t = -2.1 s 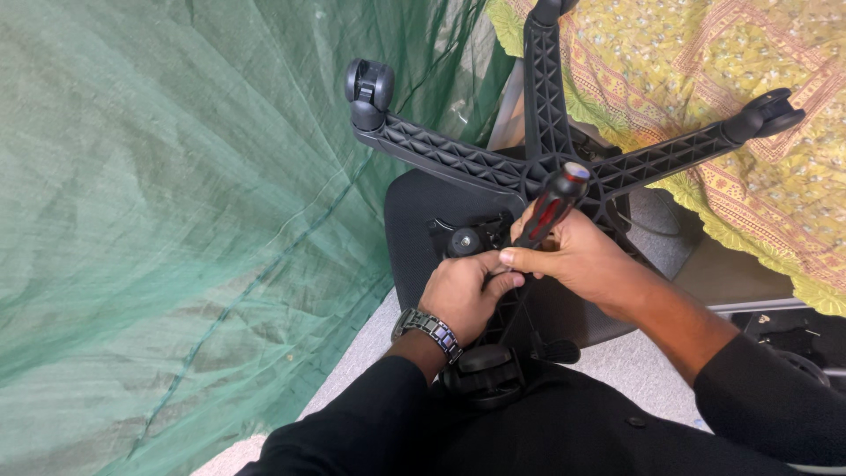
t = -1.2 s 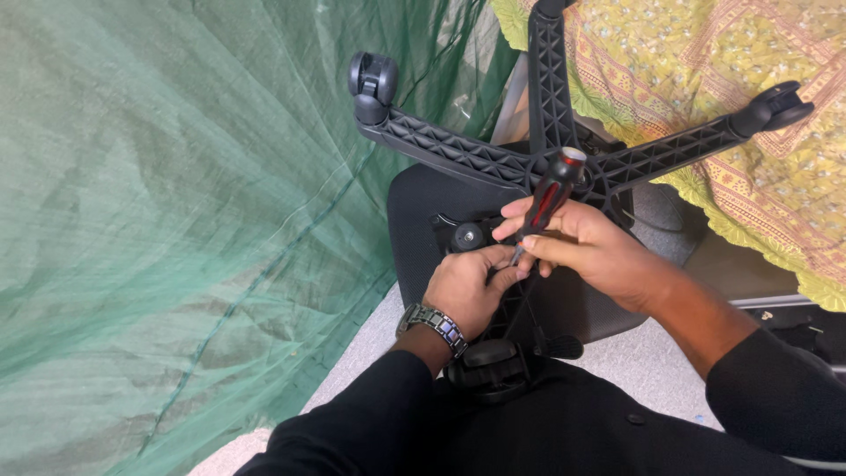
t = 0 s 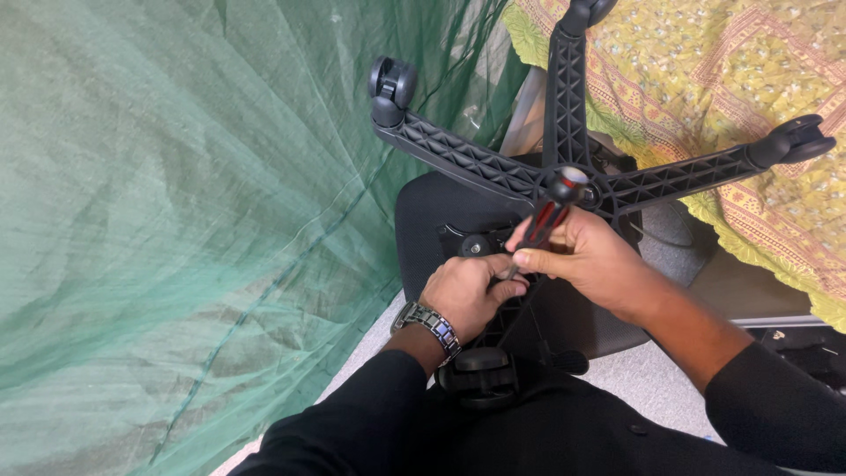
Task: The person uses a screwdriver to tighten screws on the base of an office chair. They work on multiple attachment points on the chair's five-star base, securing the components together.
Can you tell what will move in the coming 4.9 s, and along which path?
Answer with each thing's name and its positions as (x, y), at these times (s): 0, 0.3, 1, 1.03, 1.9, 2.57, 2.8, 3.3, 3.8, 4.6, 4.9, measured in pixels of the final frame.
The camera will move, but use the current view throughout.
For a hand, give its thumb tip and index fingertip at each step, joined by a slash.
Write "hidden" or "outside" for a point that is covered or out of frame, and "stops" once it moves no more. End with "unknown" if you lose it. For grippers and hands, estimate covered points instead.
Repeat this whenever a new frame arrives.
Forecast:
black and red screwdriver: (545, 223) (547, 223) (556, 229) (556, 230) (554, 228) (560, 227) (561, 233) (563, 230) (561, 230) (559, 228) (554, 227)
right hand: (519, 258)/(511, 245) (528, 258)/(514, 243) (539, 266)/(519, 239) (536, 265)/(517, 241) (532, 262)/(513, 244) (535, 261)/(517, 241) (524, 264)/(512, 250) (540, 264)/(522, 236) stops

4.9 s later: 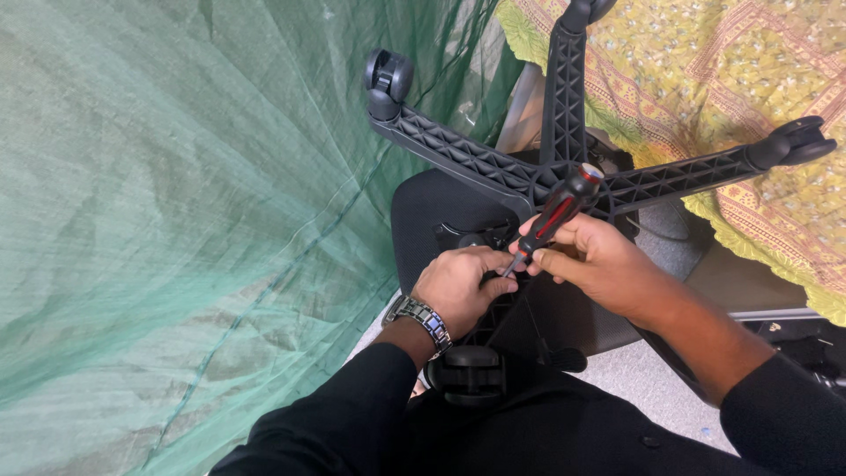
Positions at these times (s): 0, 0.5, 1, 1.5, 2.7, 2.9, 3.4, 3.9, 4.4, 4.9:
right hand: (539, 258)/(521, 238) (541, 257)/(522, 230) (527, 258)/(523, 243) (537, 258)/(516, 231) (525, 257)/(513, 248) (526, 256)/(508, 242) (523, 256)/(516, 246) (531, 255)/(513, 232) (519, 257)/(521, 249) (538, 251)/(522, 226)

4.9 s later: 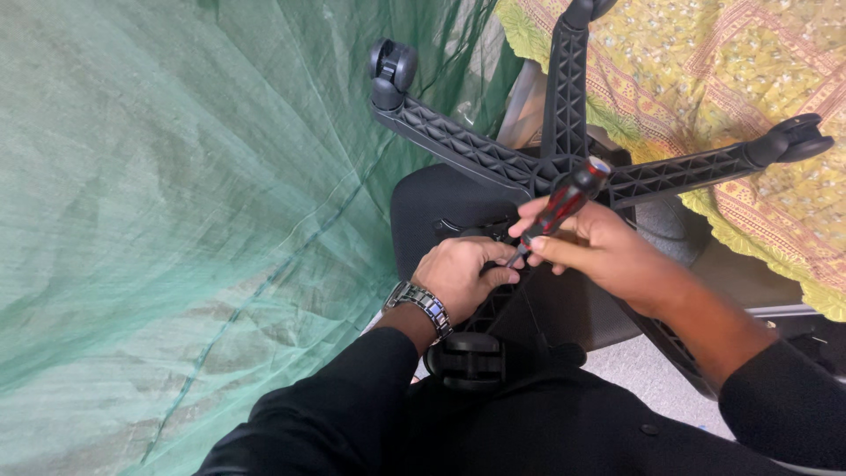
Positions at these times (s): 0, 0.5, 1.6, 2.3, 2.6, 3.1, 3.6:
right hand: (540, 245)/(523, 221) (538, 247)/(520, 227) (545, 243)/(528, 211) (524, 247)/(523, 243) (520, 249)/(520, 239) (532, 247)/(518, 219) (534, 245)/(519, 231)

